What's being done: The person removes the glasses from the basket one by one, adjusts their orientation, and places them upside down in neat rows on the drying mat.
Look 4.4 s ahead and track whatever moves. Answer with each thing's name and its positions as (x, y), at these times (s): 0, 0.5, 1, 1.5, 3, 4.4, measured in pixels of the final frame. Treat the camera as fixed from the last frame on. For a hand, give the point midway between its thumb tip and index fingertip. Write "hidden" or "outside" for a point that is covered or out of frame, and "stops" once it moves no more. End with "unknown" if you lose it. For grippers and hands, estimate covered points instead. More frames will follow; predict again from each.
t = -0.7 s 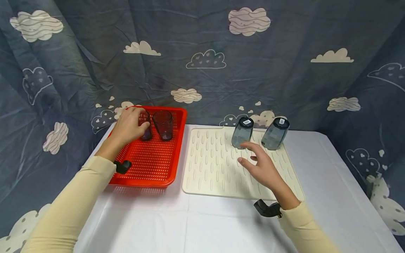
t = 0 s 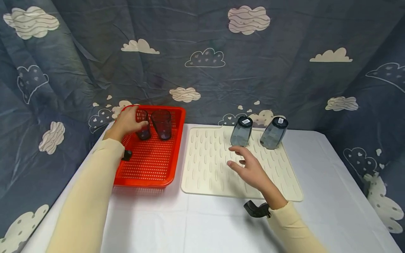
smoky blue drinking glass: (142, 126) (142, 126) (144, 126) (143, 127) (133, 107) (203, 131)
left hand: (150, 115) (148, 114) (153, 122) (150, 125) (133, 100) (194, 123)
right hand: (235, 155) (234, 158) (234, 157) (236, 159) (241, 154) (247, 154)

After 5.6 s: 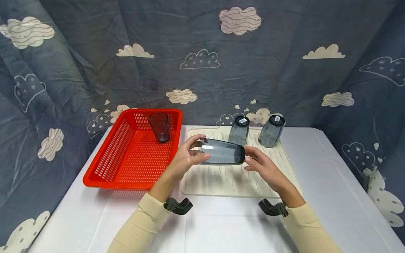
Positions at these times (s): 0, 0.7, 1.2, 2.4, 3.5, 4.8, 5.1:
smoky blue drinking glass: (221, 153) (225, 155) (226, 156) (231, 138) (222, 126) (211, 129) (208, 128)
left hand: (213, 147) (216, 149) (216, 150) (204, 147) (200, 152) (197, 149) (192, 149)
right hand: (248, 152) (242, 152) (241, 154) (246, 136) (230, 123) (215, 120) (212, 119)

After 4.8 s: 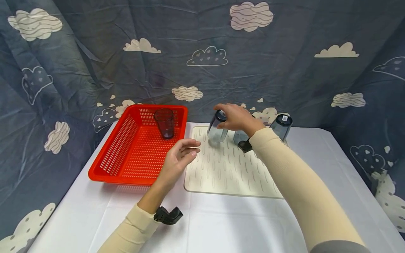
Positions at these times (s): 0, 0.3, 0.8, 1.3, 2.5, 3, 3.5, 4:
left hand: (203, 147) (197, 147) (194, 148) (195, 148) (192, 149) (189, 148) (185, 149) (175, 141)
right hand: (221, 118) (218, 117) (217, 116) (219, 119) (217, 119) (216, 117) (220, 120) (234, 140)

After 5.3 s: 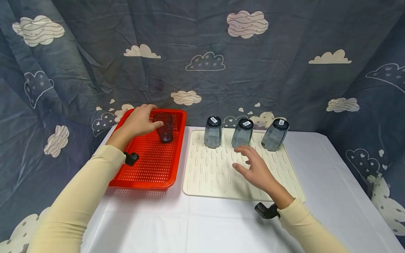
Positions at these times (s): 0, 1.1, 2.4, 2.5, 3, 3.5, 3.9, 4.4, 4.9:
smoky blue drinking glass: (164, 127) (164, 127) (162, 131) (162, 130) (155, 121) (148, 118) (146, 118) (156, 115) (181, 122)
left hand: (166, 116) (170, 120) (170, 127) (168, 127) (156, 116) (150, 115) (150, 116) (158, 114) (178, 122)
right hand: (239, 156) (243, 162) (247, 164) (247, 164) (252, 164) (252, 164) (253, 164) (252, 164) (252, 161)

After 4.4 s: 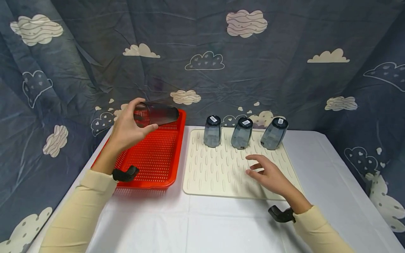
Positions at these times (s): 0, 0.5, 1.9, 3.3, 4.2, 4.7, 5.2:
smoky blue drinking glass: (156, 115) (182, 121) (230, 154) (232, 154) (269, 144) (280, 141) (281, 146)
left hand: (158, 114) (177, 121) (221, 150) (222, 151) (217, 150) (216, 152) (221, 160)
right hand: (252, 163) (252, 160) (256, 150) (249, 150) (286, 137) (294, 134) (291, 138)

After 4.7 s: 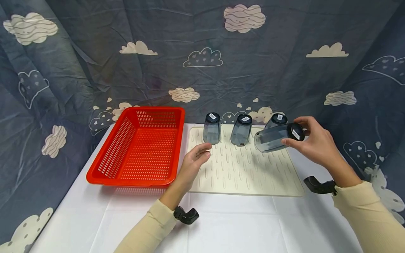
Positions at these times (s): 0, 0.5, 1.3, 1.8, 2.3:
smoky blue drinking glass: (279, 138) (280, 143) (277, 151) stops
left hand: (216, 149) (221, 158) (220, 161) (221, 162) (224, 164)
right hand: (293, 131) (290, 134) (282, 141) stops

